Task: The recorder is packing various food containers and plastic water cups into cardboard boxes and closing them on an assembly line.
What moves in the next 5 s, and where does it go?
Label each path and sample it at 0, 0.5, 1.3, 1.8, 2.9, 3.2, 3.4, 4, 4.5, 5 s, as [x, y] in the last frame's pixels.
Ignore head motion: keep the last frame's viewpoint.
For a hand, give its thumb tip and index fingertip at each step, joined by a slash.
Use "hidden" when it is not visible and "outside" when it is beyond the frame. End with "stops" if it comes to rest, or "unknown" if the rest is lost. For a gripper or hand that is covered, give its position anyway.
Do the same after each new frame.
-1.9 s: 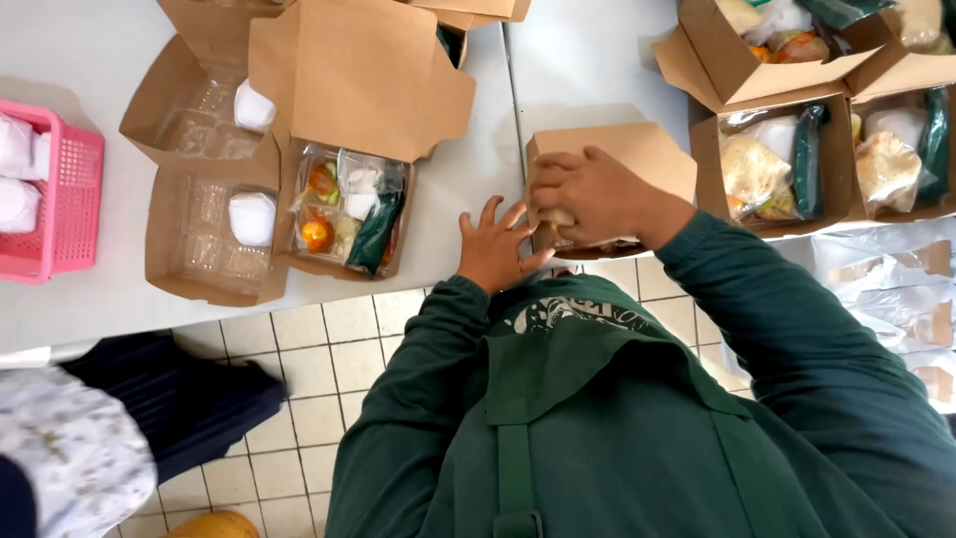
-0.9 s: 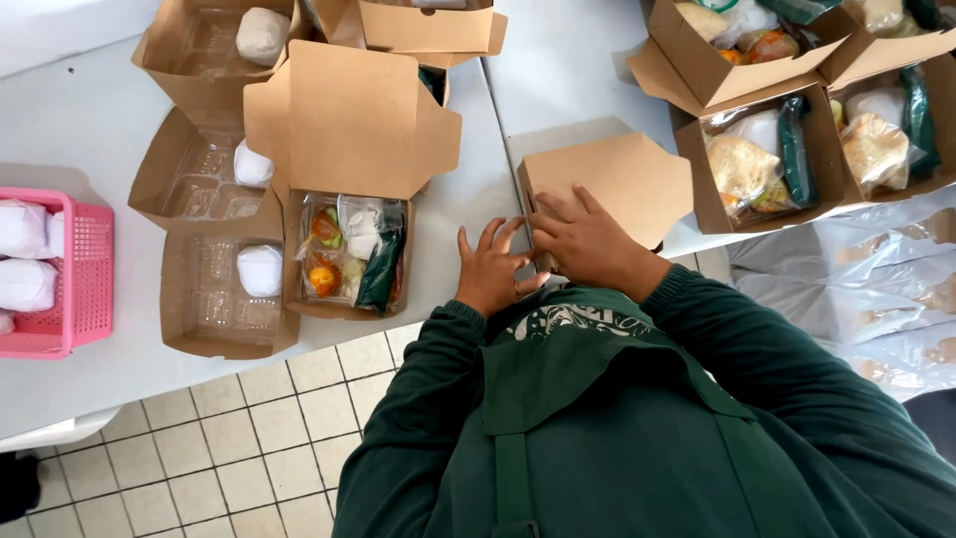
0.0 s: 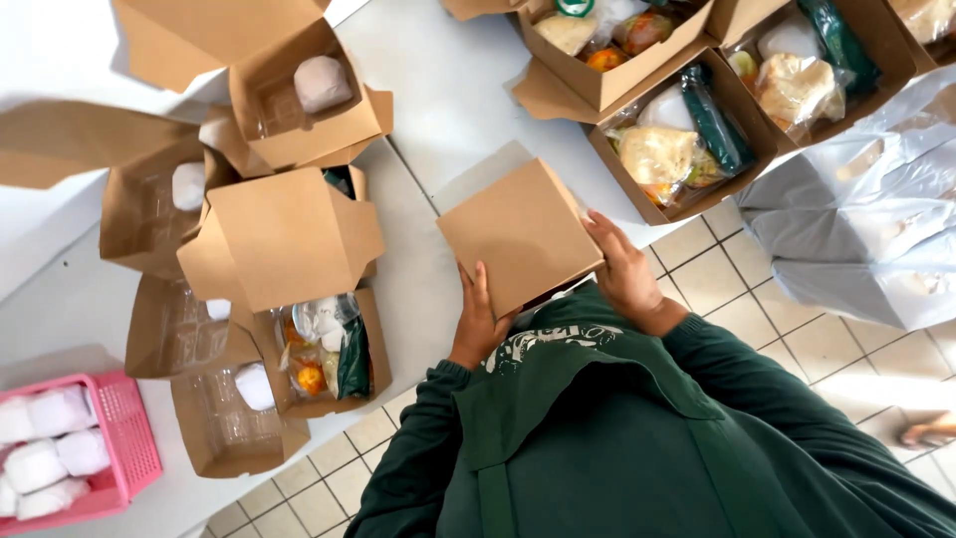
right hand: [601, 252]/[586, 219] [600, 259]/[583, 219] [599, 255]/[570, 217] [578, 255]/[569, 210] [572, 265]/[562, 221] [566, 262]/[562, 222] [563, 263]/[561, 222] [587, 250]/[568, 222] [574, 258]/[567, 212] [576, 254]/[569, 214]

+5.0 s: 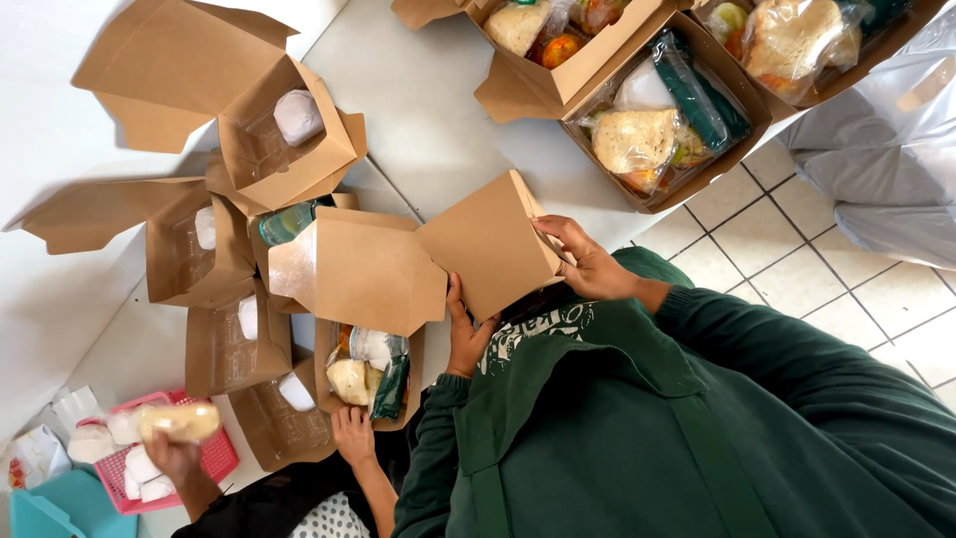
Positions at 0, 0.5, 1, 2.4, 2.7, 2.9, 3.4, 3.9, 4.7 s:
brown cardboard meal box: [488, 245] [490, 244] [494, 245] [498, 243] [498, 233] [497, 236] [509, 232] [509, 232] hidden
brown cardboard meal box: hidden hidden hidden hidden hidden outside outside outside [404, 244]
left hand: [497, 310]/[453, 273] [497, 312]/[454, 274] [498, 313]/[458, 276] [501, 310]/[465, 275] [501, 299]/[466, 265] [504, 307]/[466, 271] [482, 233]/[468, 208] outside/[455, 4] [419, 297]/[411, 273]
right hand: [550, 262]/[537, 222] [563, 255]/[540, 225] [557, 257]/[542, 217] [569, 285]/[542, 252] [571, 270]/[548, 244] [571, 272]/[547, 246] [599, 92]/[598, 76] outside [566, 230]/[551, 208]

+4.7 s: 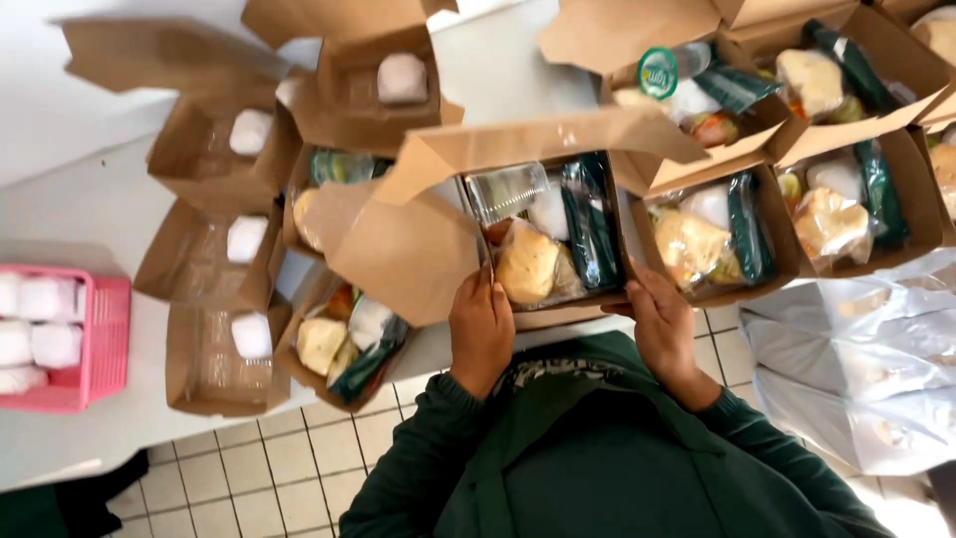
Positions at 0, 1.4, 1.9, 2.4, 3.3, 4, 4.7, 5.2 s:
brown cardboard meal box: [545, 235] [513, 322] [512, 326] [511, 323] [534, 322] [566, 290] stops
left hand: [497, 285]/[493, 262] [505, 352]/[493, 317] [505, 357]/[489, 319] [486, 330]/[479, 306] [491, 334]/[471, 285] [540, 368]/[486, 281] [533, 356]/[495, 301] [540, 360]/[510, 303]
right hand: [636, 285]/[628, 263] [516, 354]/[492, 335] [503, 354]/[494, 336] [495, 353]/[485, 339] [510, 379]/[487, 331] [614, 338]/[633, 286] [651, 328]/[648, 288] [616, 360]/[630, 303]

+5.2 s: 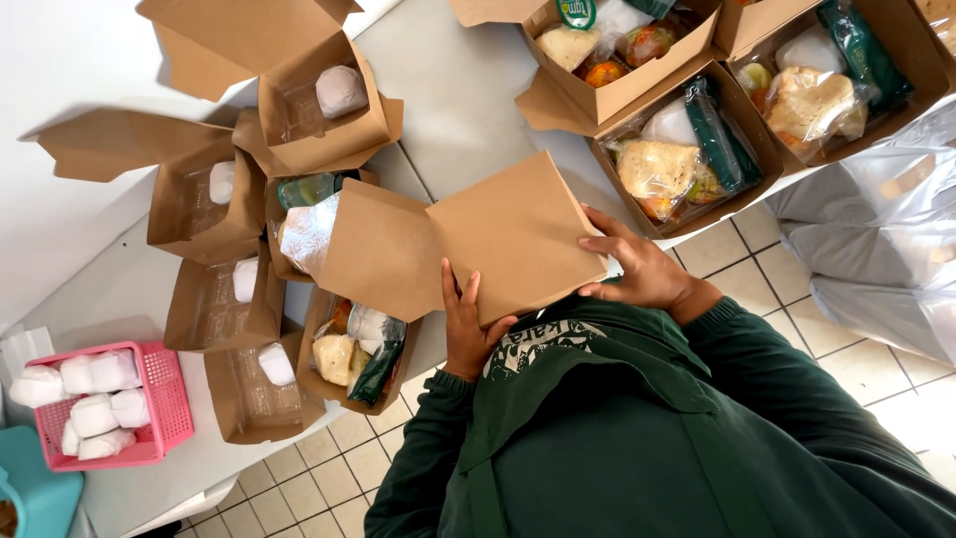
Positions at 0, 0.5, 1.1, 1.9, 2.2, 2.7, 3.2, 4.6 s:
brown cardboard meal box: [517, 239] [517, 243] [518, 239] [515, 232] [514, 238] [516, 237] [551, 243] hidden
brown cardboard meal box: [615, 42] [615, 42] [615, 42] [615, 42] [615, 42] [615, 42] [621, 40] [489, 264]
left hand: [517, 320]/[474, 272] [519, 328]/[473, 275] [521, 322]/[478, 275] [490, 316]/[497, 289] [495, 325]/[491, 292] [509, 318]/[508, 295] [564, 63]/[542, 66] [443, 314]/[416, 272]
right hand: [585, 301]/[581, 241] [605, 264]/[577, 228] [611, 293]/[576, 244] [575, 281]/[556, 261] [575, 288]/[548, 254] [587, 274]/[556, 248] [672, 67]/[659, 56] [550, 302]/[546, 300]

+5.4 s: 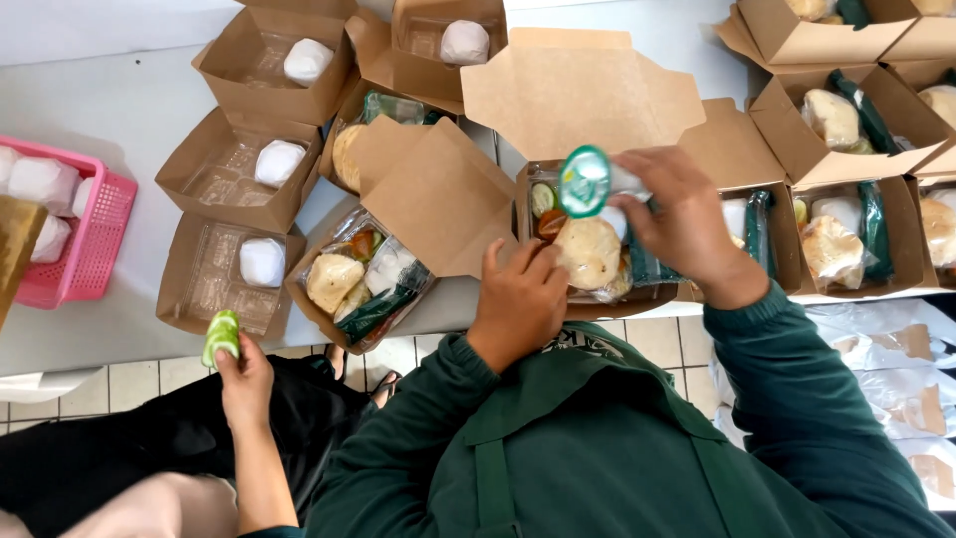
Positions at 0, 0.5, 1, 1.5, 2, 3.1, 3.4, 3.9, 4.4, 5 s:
brown cardboard meal box: [597, 236] [611, 231] [618, 246] [612, 236] [599, 229] [639, 228] [641, 222] [652, 222] [638, 224] [630, 228]
plastic water cup with green lid: [600, 181] [569, 189] hidden hidden hidden hidden hidden hidden hidden hidden
left hand: [563, 288]/[559, 274] [572, 285]/[533, 225] [565, 303]/[547, 244] [551, 319]/[539, 247] [551, 296]/[536, 251] [569, 317]/[564, 208] [569, 300]/[560, 207] [565, 296]/[565, 239] [574, 308]/[562, 241] [570, 312]/[564, 249]
right hand: [616, 198]/[617, 156] [703, 108]/[711, 94] [838, 110]/[702, 172] [553, 299]/[538, 260] [531, 287]/[535, 258] [700, 280]/[725, 230] [647, 300]/[699, 241] [692, 295]/[701, 240] [687, 299]/[689, 251] [680, 280]/[693, 254]

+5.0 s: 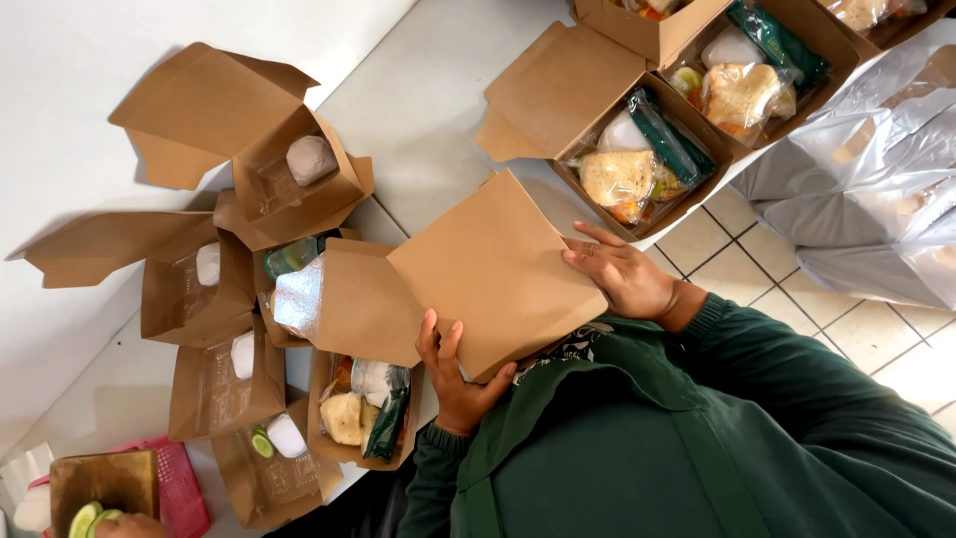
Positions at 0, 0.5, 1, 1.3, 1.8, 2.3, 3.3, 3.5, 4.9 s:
brown cardboard meal box: [497, 273] [499, 262] [523, 241] [510, 253] [457, 278] [456, 286] [468, 206] [427, 163] [374, 95]
brown cardboard meal box: [642, 155] [642, 155] [642, 155] [642, 155] [642, 155] [642, 155] [642, 155] [642, 155] [626, 171]
left hand: [512, 361]/[460, 325] [510, 364]/[453, 326] [512, 361]/[456, 325] [514, 356]/[458, 321] [498, 348]/[460, 316] [474, 367]/[457, 338] [444, 294]/[458, 269] [407, 256]/[418, 227] [409, 202]/[359, 193]
right hand: [586, 270]/[569, 254] [592, 279]/[567, 239] [599, 287]/[562, 248] [590, 305]/[568, 244] [545, 318]/[511, 302] [583, 315]/[563, 292] [555, 199]/[526, 200] [524, 163]/[490, 174] [679, 200]/[716, 163]

